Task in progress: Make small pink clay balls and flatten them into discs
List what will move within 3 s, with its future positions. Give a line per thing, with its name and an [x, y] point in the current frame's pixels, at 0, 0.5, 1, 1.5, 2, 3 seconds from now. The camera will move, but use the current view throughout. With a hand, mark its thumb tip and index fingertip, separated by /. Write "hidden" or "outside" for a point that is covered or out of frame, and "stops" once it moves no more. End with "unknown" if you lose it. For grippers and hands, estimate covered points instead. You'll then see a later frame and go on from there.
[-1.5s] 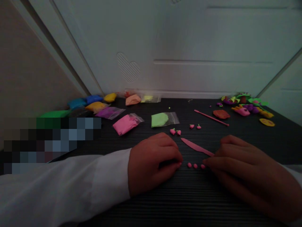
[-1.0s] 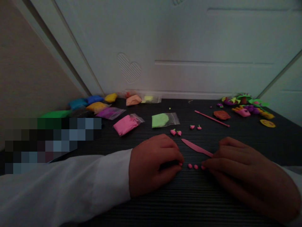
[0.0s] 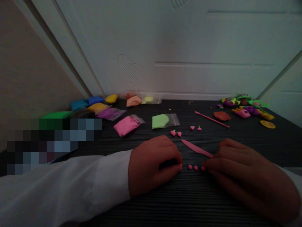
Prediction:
left hand: [181, 168]/[182, 168] [181, 167]/[185, 166] [178, 164]/[190, 165] [186, 180]/[177, 172] [179, 166]/[190, 163] [172, 166]/[182, 159]
right hand: [216, 172]/[201, 168] [219, 164]/[205, 157] [218, 163]/[205, 155] [219, 165]/[205, 158] [217, 165]/[205, 161] [218, 161]/[205, 158]

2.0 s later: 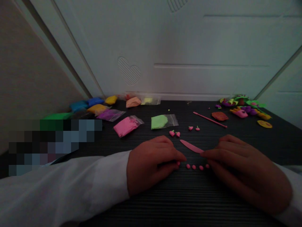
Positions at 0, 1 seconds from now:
left hand: [177, 165]/[188, 163] [171, 165]/[180, 159]

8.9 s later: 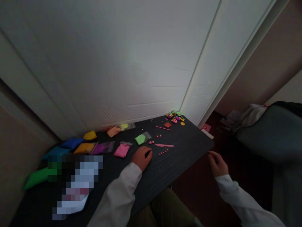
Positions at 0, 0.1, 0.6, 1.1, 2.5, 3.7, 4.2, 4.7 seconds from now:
small pink clay ball: [159, 154] [159, 154] [159, 154] [159, 154] [159, 154] [153, 158] stops
left hand: [152, 152]/[152, 148] [152, 151]/[151, 148] [151, 149]/[151, 149] [151, 149]/[151, 149] [151, 151]/[150, 150] [155, 158]/[155, 157] [152, 159]/[153, 155] [152, 160]/[154, 156]
right hand: [210, 155]/[210, 152] [191, 143]/[190, 140] [181, 136]/[181, 134] unknown

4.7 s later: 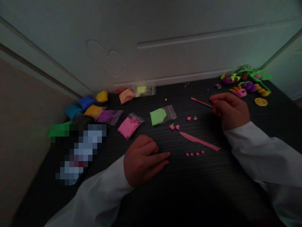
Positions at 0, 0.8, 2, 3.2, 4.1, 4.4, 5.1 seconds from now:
left hand: [166, 162]/[171, 154] [163, 155]/[165, 153] [161, 154]/[163, 154] [158, 153]/[163, 152] stops
right hand: [215, 97]/[211, 99] [210, 110]/[205, 105] [182, 173]/[171, 160] [182, 168]/[174, 161] [177, 172]/[166, 157] stops

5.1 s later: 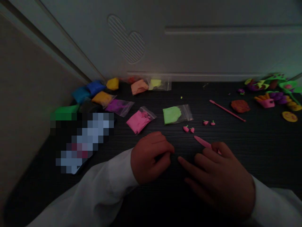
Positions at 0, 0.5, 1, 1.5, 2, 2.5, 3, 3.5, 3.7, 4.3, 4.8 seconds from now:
left hand: [169, 154]/[176, 155] [170, 154]/[176, 155] [170, 154]/[176, 155] [170, 153]/[177, 155] [170, 154]/[177, 155] [170, 153]/[177, 155] [172, 162]/[181, 162] [173, 163]/[183, 161] [172, 163]/[183, 160] [174, 163]/[182, 161] [174, 163]/[184, 158]
right hand: [189, 179]/[179, 161] [188, 179]/[178, 160] [188, 179]/[179, 161] [192, 177]/[181, 160] [190, 179]/[179, 161] [190, 180]/[179, 162] [190, 179]/[180, 163] [191, 178]/[182, 164] [191, 176]/[182, 162] [191, 177]/[182, 162] [191, 177]/[186, 167]

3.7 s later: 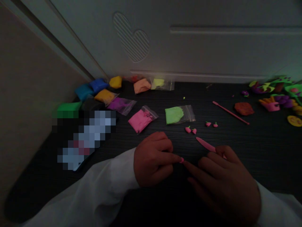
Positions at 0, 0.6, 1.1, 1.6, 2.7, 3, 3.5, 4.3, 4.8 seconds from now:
left hand: [173, 163]/[184, 161] [175, 164]/[183, 162] [175, 164]/[185, 159] [176, 166]/[185, 161] [176, 169]/[186, 163] [177, 169]/[185, 163] [177, 170]/[186, 164] [176, 168]/[181, 163] [175, 166]/[182, 162]
right hand: [192, 178]/[183, 163] [192, 178]/[183, 163] [193, 179]/[187, 168] stops

